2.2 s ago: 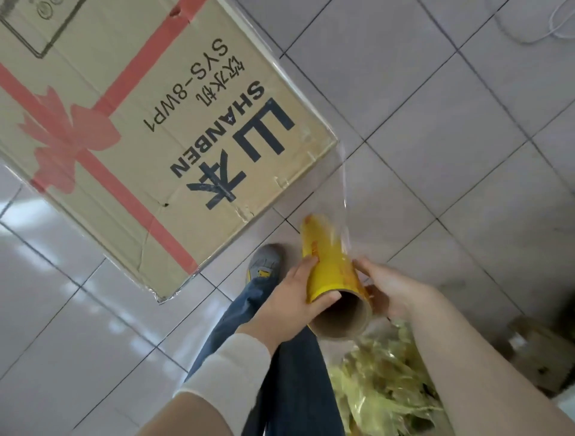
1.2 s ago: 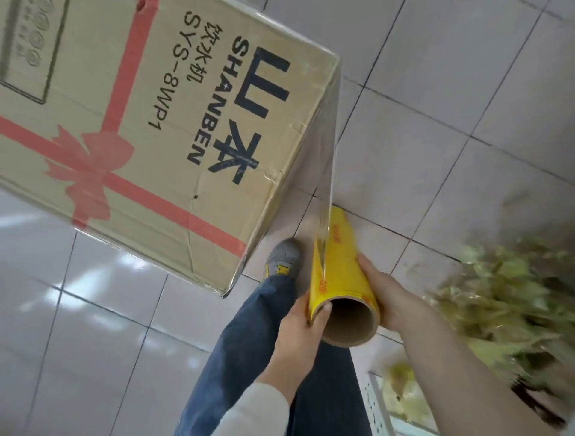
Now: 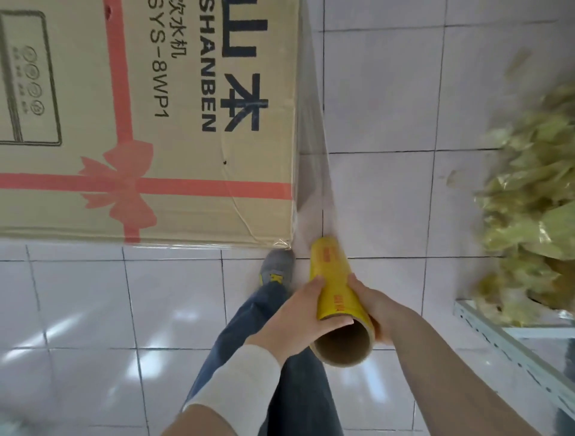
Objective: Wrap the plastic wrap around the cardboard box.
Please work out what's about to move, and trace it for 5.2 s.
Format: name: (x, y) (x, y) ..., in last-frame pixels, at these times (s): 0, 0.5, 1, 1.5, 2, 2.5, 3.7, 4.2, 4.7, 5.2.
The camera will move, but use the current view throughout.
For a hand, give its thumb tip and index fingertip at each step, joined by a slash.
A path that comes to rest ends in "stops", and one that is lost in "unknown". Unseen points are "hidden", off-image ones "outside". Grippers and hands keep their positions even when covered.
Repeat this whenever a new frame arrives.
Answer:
yellow roll of plastic wrap: (338, 301) (308, 314) (258, 337) (208, 346) (169, 322) (125, 326) (19, 310) outside outside outside
left hand: (354, 315)/(334, 278) (311, 337)/(293, 298) (256, 356)/(251, 309) (207, 371)/(226, 319) (139, 336)/(149, 315) (103, 346)/(127, 304) outside/(44, 286) outside outside outside
right hand: (343, 270)/(339, 293) (325, 293)/(309, 313) (288, 316)/(271, 331) (230, 318)/(237, 315) (198, 318)/(183, 320) (158, 329)/(149, 329) (65, 302)/(41, 302) (23, 291)/(22, 289) outside/(20, 301) outside

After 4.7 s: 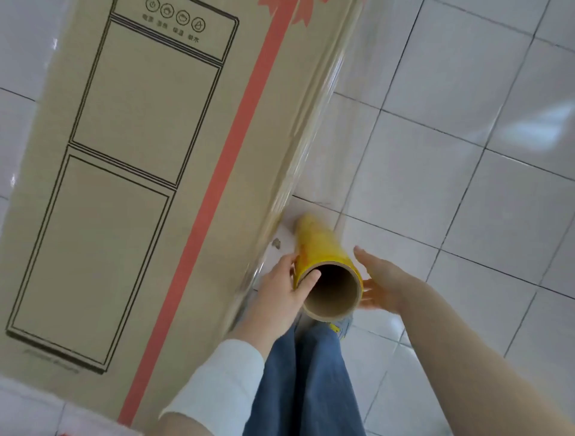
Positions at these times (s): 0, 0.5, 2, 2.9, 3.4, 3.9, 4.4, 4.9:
yellow roll of plastic wrap: (324, 266) (318, 311) (271, 380) (239, 422) outside outside outside outside
left hand: (316, 266)/(305, 246) (327, 320)/(315, 275) (274, 399)/(272, 350) outside/(219, 410) outside/(224, 422) outside outside outside
right hand: (348, 249)/(354, 262) (323, 276)/(316, 301) (286, 341)/(275, 356) (265, 402)/(257, 410) (236, 416)/(226, 419) (220, 433)/outside (205, 435)/(204, 435) outside/(173, 429)

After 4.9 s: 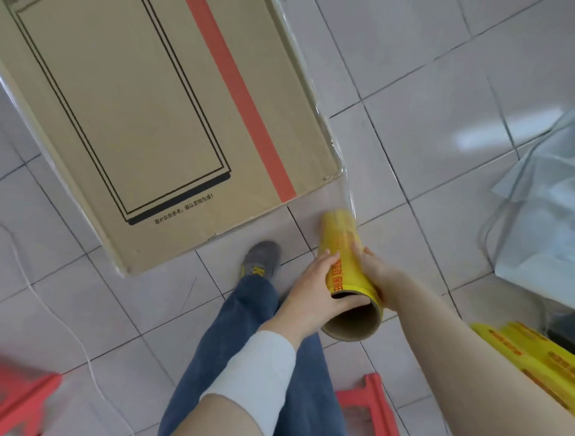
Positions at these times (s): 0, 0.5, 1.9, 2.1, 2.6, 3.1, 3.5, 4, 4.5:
yellow roll of plastic wrap: (347, 275) (283, 308) (171, 324) (156, 326) (115, 317) (84, 303) (38, 287) (8, 254) outside
left hand: (368, 297)/(338, 244) (275, 328)/(263, 306) (145, 358)/(163, 300) (152, 356)/(182, 311) (74, 336)/(113, 291) (46, 315)/(88, 279) outside/(73, 274) outside/(19, 229) outside
right hand: (349, 239)/(352, 250) (299, 286)/(299, 293) (201, 308)/(193, 309) (187, 311)/(170, 313) (150, 302)/(124, 302) (122, 300)/(93, 292) (88, 284)/(62, 273) (59, 261)/(39, 242) (22, 226)/outside

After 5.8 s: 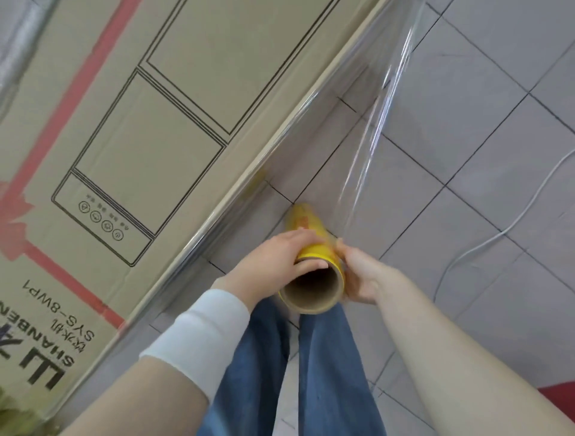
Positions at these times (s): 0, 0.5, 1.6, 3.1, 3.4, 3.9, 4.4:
yellow roll of plastic wrap: (309, 261) (283, 293) (222, 329) (158, 393) (154, 403) (127, 425) (112, 430)
left hand: (328, 259)/(329, 232) (284, 307)/(277, 262) (199, 349)/(199, 316) (130, 418)/(134, 392) outside/(168, 389) outside/(101, 421) outside/(89, 428)
right hand: (335, 239)/(315, 264) (291, 261)/(282, 287) (249, 310)/(233, 322) (187, 365)/(174, 366) (180, 369)/(172, 370) (157, 392)/(154, 390) (141, 405)/(138, 398)

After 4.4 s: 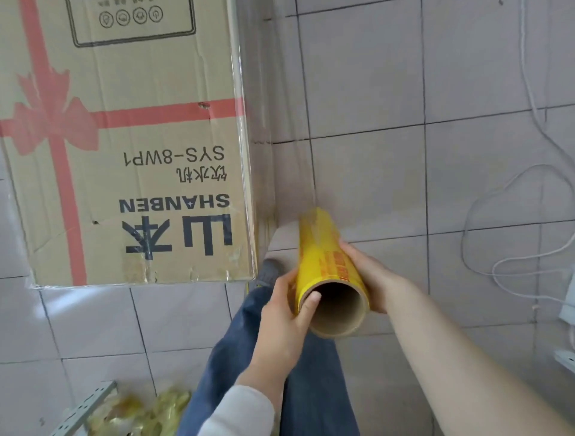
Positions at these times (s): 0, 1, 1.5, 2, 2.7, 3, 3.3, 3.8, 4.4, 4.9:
yellow roll of plastic wrap: (328, 272) (288, 337) (276, 351) (243, 362) (189, 371) (157, 362) (125, 364) (79, 350) (49, 327) (8, 306)
left hand: (317, 288)/(304, 266) (291, 360)/(278, 301) (263, 383)/(257, 338) (233, 382)/(235, 333) (170, 386)/(179, 349) (130, 395)/(146, 336) (103, 389)/(134, 342) (58, 382)/(107, 331) (0, 355)/(55, 307) outside/(21, 290)
right hand: (333, 243)/(325, 259) (296, 300)/(302, 302) (288, 320)/(289, 322) (266, 342)/(260, 350) (216, 359)/(210, 365) (187, 343)/(178, 346) (163, 344)/(153, 349) (118, 322)/(134, 322) (91, 321)/(76, 317) (53, 306)/(36, 294)

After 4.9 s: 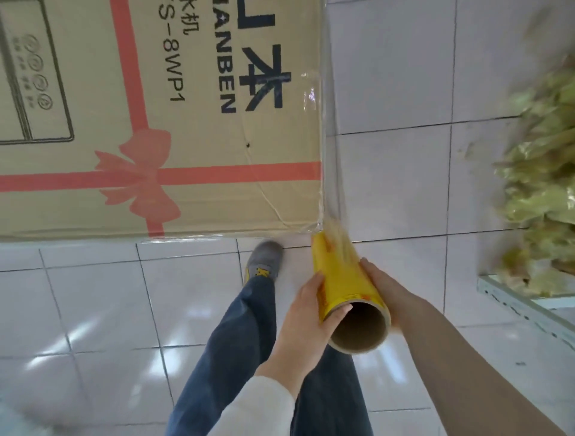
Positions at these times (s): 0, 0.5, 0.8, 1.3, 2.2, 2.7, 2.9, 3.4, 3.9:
yellow roll of plastic wrap: (348, 288) (308, 302) (285, 328) (239, 319) (143, 338) (110, 335) (83, 342) (42, 333) (23, 323)
left hand: (355, 301)/(329, 268) (317, 325)/(303, 279) (280, 355)/(273, 319) (215, 340)/(217, 322) (110, 371)/(121, 335) (68, 349)/(80, 329) (51, 371)/(82, 315) outside/(9, 327) outside/(16, 308)
right hand: (358, 261)/(345, 283) (328, 282)/(316, 298) (296, 299)/(289, 307) (265, 312)/(250, 320) (177, 311)/(190, 310) (148, 329)/(128, 329) (128, 324)/(116, 323) (85, 323)/(80, 318) (65, 323)/(60, 317)

